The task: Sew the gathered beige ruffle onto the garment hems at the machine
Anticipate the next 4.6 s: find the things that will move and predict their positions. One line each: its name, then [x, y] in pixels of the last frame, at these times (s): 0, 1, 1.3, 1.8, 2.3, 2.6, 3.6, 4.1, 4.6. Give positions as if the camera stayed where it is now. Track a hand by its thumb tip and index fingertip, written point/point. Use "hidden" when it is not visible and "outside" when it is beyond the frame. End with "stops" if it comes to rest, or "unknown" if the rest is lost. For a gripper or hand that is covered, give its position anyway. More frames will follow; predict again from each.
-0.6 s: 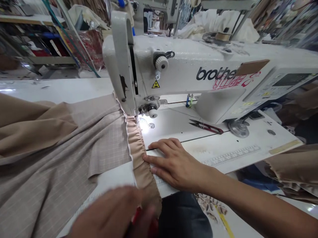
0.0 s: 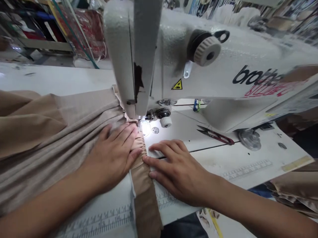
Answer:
gathered beige ruffle strip: [141, 172] [142, 169] [141, 172] [142, 171] [141, 172] [140, 170] [140, 189] [135, 171] [135, 171]
beige checked garment: [57, 142] [51, 147] [49, 141] [58, 142] [63, 131] [56, 129] outside outside outside
left hand: [139, 148]/[139, 130] [146, 166]/[149, 173] [145, 160]/[143, 139] [144, 158]/[141, 137] [142, 143]/[138, 128] [134, 135]/[132, 123] outside unknown
right hand: [151, 172]/[143, 159] [155, 153]/[144, 145] [149, 166]/[140, 153] [146, 153]/[139, 141] [148, 140]/[145, 134] [157, 134]/[154, 132] outside outside unknown

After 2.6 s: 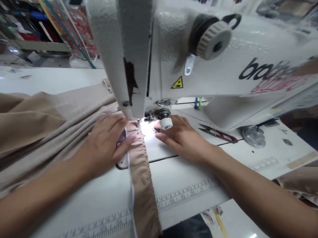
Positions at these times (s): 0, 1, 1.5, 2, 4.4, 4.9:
gathered beige ruffle strip: [141, 172] [142, 192] [135, 175] stops
beige checked garment: [55, 132] outside outside outside outside [6, 177]
left hand: [134, 137]/[132, 124] outside unknown
right hand: [157, 135]/[154, 132] outside outside unknown

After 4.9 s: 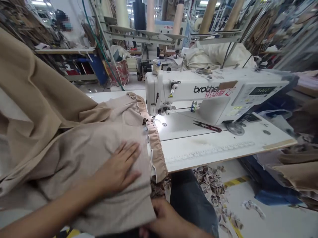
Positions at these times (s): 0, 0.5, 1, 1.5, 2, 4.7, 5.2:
gathered beige ruffle strip: [156, 145] [156, 145] [162, 142] [158, 139] [157, 141] [155, 158] [159, 157]
beige checked garment: [79, 152] [91, 145] [97, 136] [106, 128] [109, 127] [108, 142] [108, 142]
left hand: [141, 168]/[144, 147] [146, 135]/[144, 133] [152, 134]/[149, 123] [154, 129]/[156, 126] [154, 131]/[157, 127] unknown
right hand: [130, 216]/[137, 224] outside/[165, 236] [157, 121]/[159, 127] [163, 133]/[158, 128] [159, 133]/[156, 126] [158, 139]/[154, 124] [176, 172]/[165, 158]

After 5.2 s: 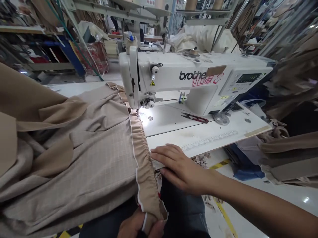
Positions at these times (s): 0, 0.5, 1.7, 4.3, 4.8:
gathered beige ruffle strip: [143, 159] [143, 151] [145, 147] [145, 154] [144, 149]
beige checked garment: [70, 152] [70, 152] [93, 126] [76, 143] [76, 143]
right hand: [161, 173]/[149, 159] [153, 163]/[146, 155] [145, 138]/[141, 130] [150, 137]/[140, 117] [164, 148]/[154, 139]

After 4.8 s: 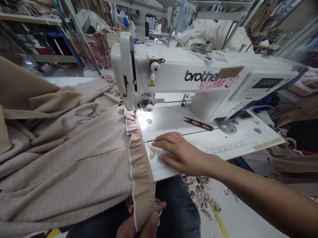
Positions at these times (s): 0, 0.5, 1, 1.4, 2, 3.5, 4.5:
gathered beige ruffle strip: [139, 157] [139, 152] [138, 151] [141, 154] [136, 151] [138, 153] [138, 153]
beige checked garment: [65, 145] [65, 145] [77, 130] [76, 130] [77, 124] [92, 127] [74, 124]
right hand: [161, 160]/[151, 148] [147, 157]/[140, 147] [144, 151]/[140, 143] [145, 137]/[141, 137] [151, 136]/[143, 137] [142, 140]/[141, 137] [147, 141]/[139, 138]

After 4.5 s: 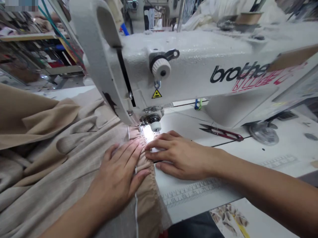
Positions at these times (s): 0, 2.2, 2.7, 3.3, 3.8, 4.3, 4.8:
gathered beige ruffle strip: [146, 182] [144, 191] [146, 188] [149, 184] [147, 183] [147, 181] [143, 160]
beige checked garment: [60, 155] [37, 190] [37, 190] [37, 190] [72, 150] [78, 147] [73, 150]
right hand: [156, 165]/[145, 159] [145, 161]/[135, 145] [179, 214]/[162, 191] [168, 233]/[156, 202] [160, 206]/[152, 182] [156, 192]/[148, 170] [153, 167]/[145, 157]

